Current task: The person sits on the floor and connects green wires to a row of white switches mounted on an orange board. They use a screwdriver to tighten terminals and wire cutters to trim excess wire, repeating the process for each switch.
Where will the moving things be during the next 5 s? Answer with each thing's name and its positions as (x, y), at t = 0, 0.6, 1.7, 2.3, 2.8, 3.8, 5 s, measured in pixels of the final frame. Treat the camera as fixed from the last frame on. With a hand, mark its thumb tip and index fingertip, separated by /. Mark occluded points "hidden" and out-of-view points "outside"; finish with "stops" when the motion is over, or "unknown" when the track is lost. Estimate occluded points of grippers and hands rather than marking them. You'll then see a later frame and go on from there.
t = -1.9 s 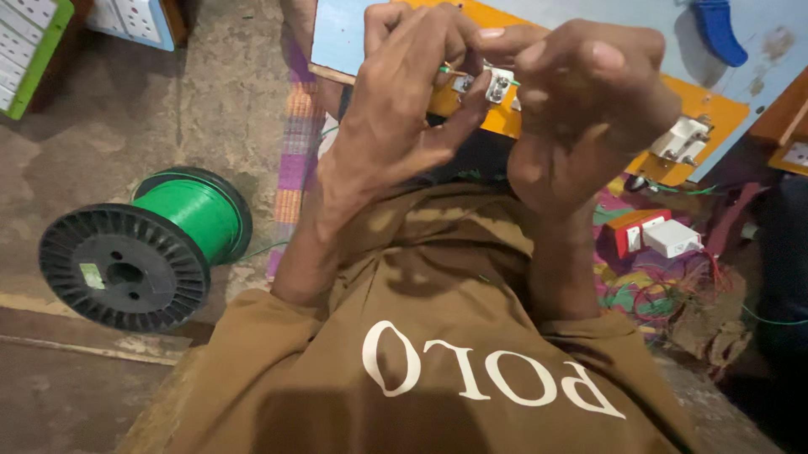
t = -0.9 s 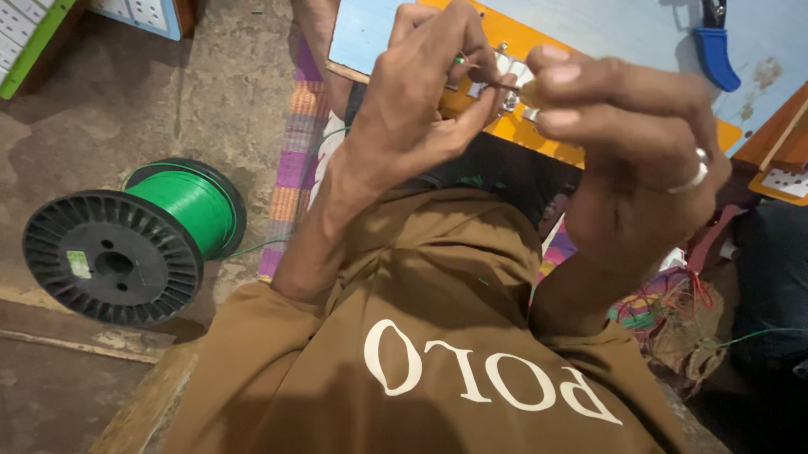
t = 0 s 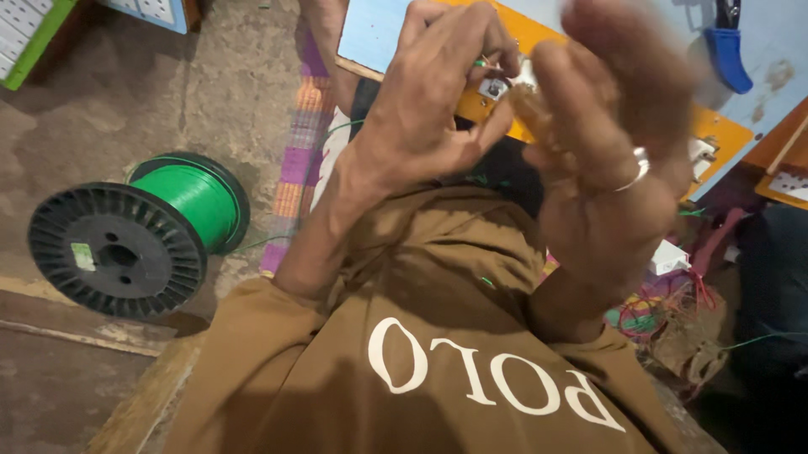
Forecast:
amber-handled screwdriver: (535, 111) (605, 111) (615, 96) (691, 181) (774, 210) (769, 220) (783, 214)
long green wire: (353, 122) (366, 119) (376, 117) (395, 128) (449, 167) (454, 183) (470, 162)
left hand: (514, 99)/(514, 52) (534, 97)/(527, 70) (529, 102)/(529, 80) (544, 117)/(535, 76) (653, 187)/(669, 156) (616, 181)/(653, 160) (630, 171)/(669, 155)
right hand: (524, 120)/(548, 80) (657, 104)/(712, 87) (582, 143)/(628, 125) (618, 206)/(693, 182) (767, 225)/(768, 210) (764, 246)/(767, 243) (757, 241)/(801, 228)

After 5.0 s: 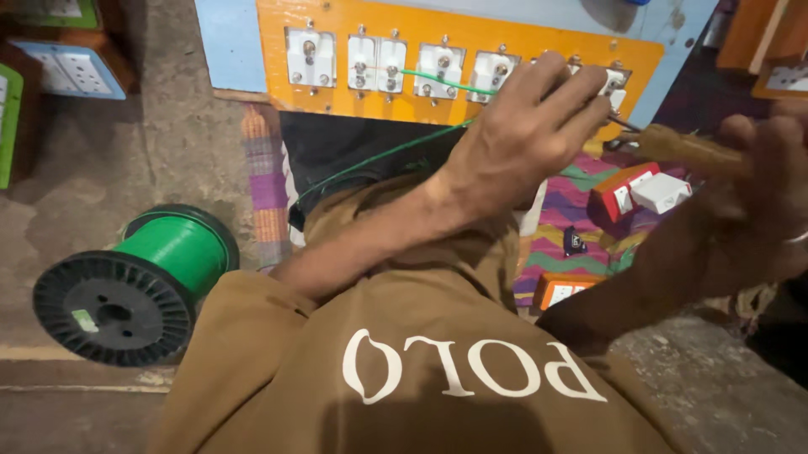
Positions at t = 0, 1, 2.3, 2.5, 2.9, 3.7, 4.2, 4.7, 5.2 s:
amber-handled screwdriver: (669, 144) (679, 144) (501, 30) stops
blue-handled wire cutters: outside outside outside outside (575, 103) (545, 173) (557, 201) (566, 212) (641, 161)
long green wire: (391, 151) (382, 161) (321, 183) (351, 158) (368, 169) (387, 164) (389, 176) (405, 190) (417, 179)
left hand: (567, 121)/(600, 94) (574, 120)/(611, 93) (593, 130)/(586, 111) (593, 93)/(584, 71) (601, 85)/(601, 36) (547, 120)/(542, 111) (542, 172)/(553, 150) (554, 213)/(546, 193) (597, 143)/(606, 118)
right hand: (730, 171)/(781, 144) (748, 168)/(787, 147) outside outside (539, 94)/(568, 89) (532, 173)/(515, 148) (524, 199)/(540, 163) (535, 208)/(551, 188) (603, 159)/(656, 133)

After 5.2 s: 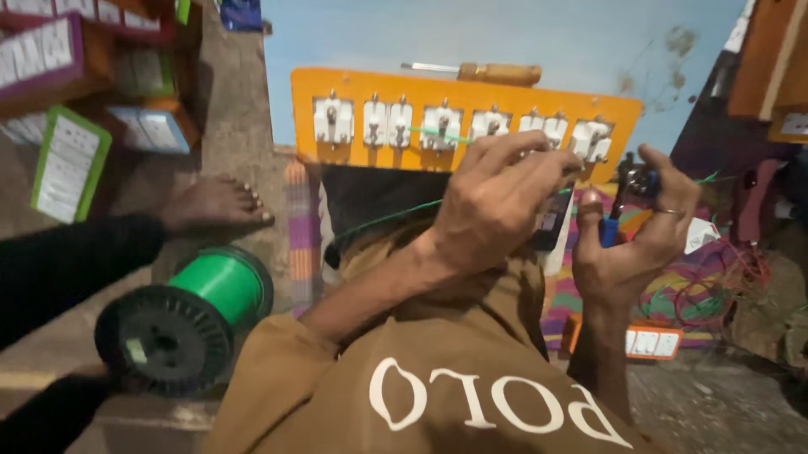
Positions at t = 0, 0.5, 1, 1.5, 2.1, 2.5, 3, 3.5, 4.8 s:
amber-handled screwdriver: (476, 72) (476, 72) (476, 72) (476, 72) (558, 131) (615, 173) (590, 187) (659, 163) (612, 186)
blue-handled wire cutters: (625, 195) (623, 197) (673, 182) (572, 29) stops
long green wire: (391, 217) (397, 210) (402, 209) (378, 202) (372, 202) (375, 206) stops
left hand: (569, 178)/(572, 153) (593, 162)/(593, 141) (643, 179)/(587, 165) (554, 164)/(541, 151) (558, 154)/(549, 141) (543, 165)/(562, 128) (541, 166)/(562, 129) (536, 168)/(554, 138) (549, 171)/(553, 151)
right hand: (586, 195)/(636, 167) (605, 201)/(635, 159) (648, 195)/(637, 165) (543, 66)/(533, 15) (803, 115)/(782, 95) (569, 164)/(580, 149) (561, 161)/(583, 169) (643, 143)/(677, 127) (622, 198)/(692, 182)

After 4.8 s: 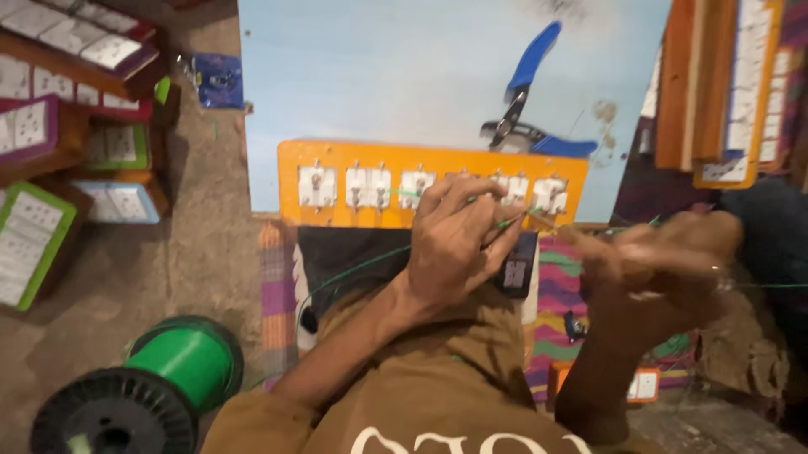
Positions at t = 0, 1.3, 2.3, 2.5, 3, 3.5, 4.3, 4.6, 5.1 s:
amber-handled screwdriver: (571, 235) (557, 224) (534, 219) (529, 218) (531, 215) (544, 213) (543, 219) (548, 228) (397, 135)
blue-handled wire cutters: (520, 113) (520, 113) (520, 113) (520, 113) (520, 113) (520, 113) (520, 113) (520, 113) (560, 65)
long green wire: (366, 262) (353, 260) (341, 269) (349, 265) (356, 284) (360, 266) (355, 258) (355, 257) (348, 256)
left hand: (516, 222)/(518, 206) (505, 213)/(495, 202) (480, 240)/(473, 235) (463, 248)/(487, 203) (466, 239)/(483, 193) (502, 211)/(498, 186) (499, 212)/(492, 194) (500, 211)/(492, 186) (495, 214)/(492, 184)
right hand: (581, 245)/(634, 231) (573, 237)/(627, 215) (575, 239)/(575, 242) (567, 234)/(565, 237) (556, 230)/(558, 238) (560, 212)/(580, 201) (570, 219)/(568, 216) (586, 221)/(617, 197) (546, 109)/(533, 34)

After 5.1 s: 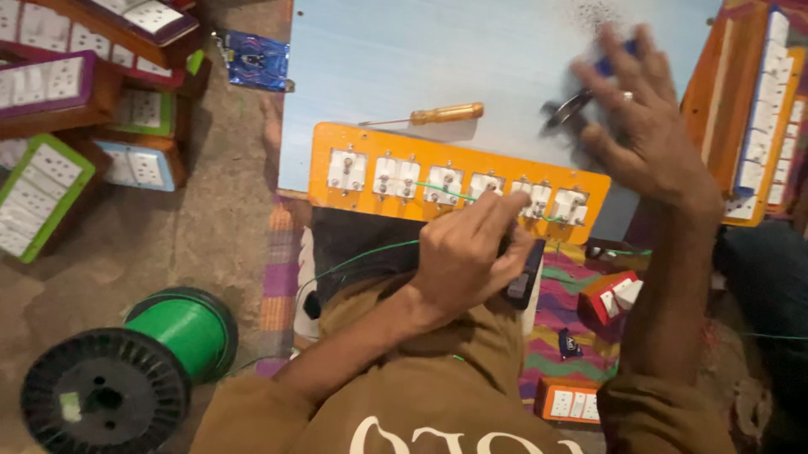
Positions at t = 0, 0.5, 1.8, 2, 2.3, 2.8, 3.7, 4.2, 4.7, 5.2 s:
amber-handled screwdriver: (427, 116) (427, 116) (427, 116) (427, 116) (427, 116) (427, 116) (427, 116) (427, 116) (618, 163) (547, 206)
blue-handled wire cutters: (591, 98) (578, 290) (478, 270) (484, 288) (502, 290) (520, 298) (580, 267) (547, 95) (537, 127) (537, 127)
long green wire: (372, 252) (347, 268) (348, 250) (339, 278) (352, 281) (353, 273) (393, 274) (359, 257) (349, 254) (349, 257)
left hand: (517, 228)/(520, 199) (471, 243)/(461, 231) (462, 241)/(457, 223) (456, 262)/(460, 241) (467, 270)/(478, 243) (466, 244)/(457, 235) (568, 259)/(527, 223) (489, 236)/(465, 217) (478, 226)/(474, 208) (481, 224)/(470, 211)
right hand: (574, 136)/(569, 67) (548, 277)/(577, 260) (456, 274)/(458, 259) (461, 297)/(475, 250) (484, 281)/(503, 264) (484, 293)/(508, 264) (564, 276)/(572, 219) (503, 135)/(513, 91) (629, 175)/(654, 147) (537, 231)/(546, 227)

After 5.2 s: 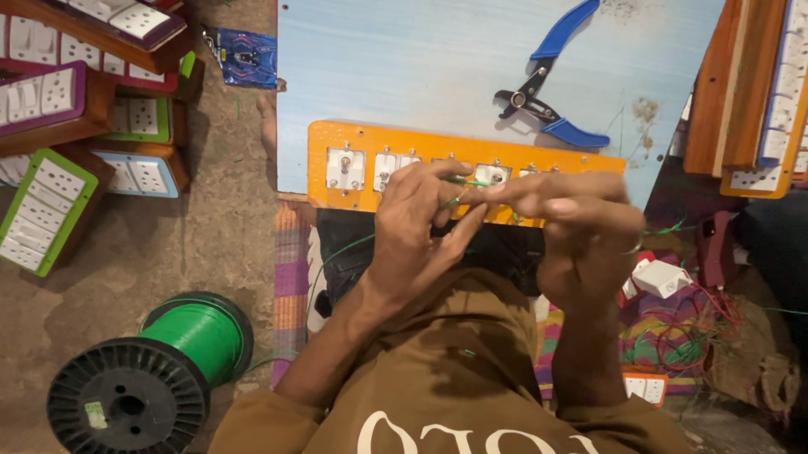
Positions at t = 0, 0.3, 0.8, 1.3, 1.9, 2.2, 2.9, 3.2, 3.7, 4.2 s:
amber-handled screwdriver: (557, 185) (505, 220) (622, 224) (531, 240) (548, 205) (613, 178) (528, 199) (549, 222) (537, 221) (536, 216)
long green wire: (347, 247) (350, 242) (354, 246) (354, 245) (356, 246) (355, 245) (355, 243) (354, 245) (354, 242) (325, 246)
left hand: (486, 204)/(473, 191) (483, 200)/(470, 195) (500, 192)/(467, 188) (469, 185)/(469, 181) (474, 206)/(473, 195) (456, 208)/(486, 195) (465, 205)/(485, 186) (463, 200)/(491, 194) (461, 202)/(490, 185) (462, 208)/(429, 206)
right hand: (547, 210)/(557, 205) (515, 261)/(514, 249) (568, 215)/(587, 191) (504, 208)/(512, 200) (506, 224)/(525, 172) (586, 181)/(671, 123) (544, 238)/(580, 204) (538, 236)/(555, 227) (530, 239)/(550, 223) (553, 222)/(603, 190)

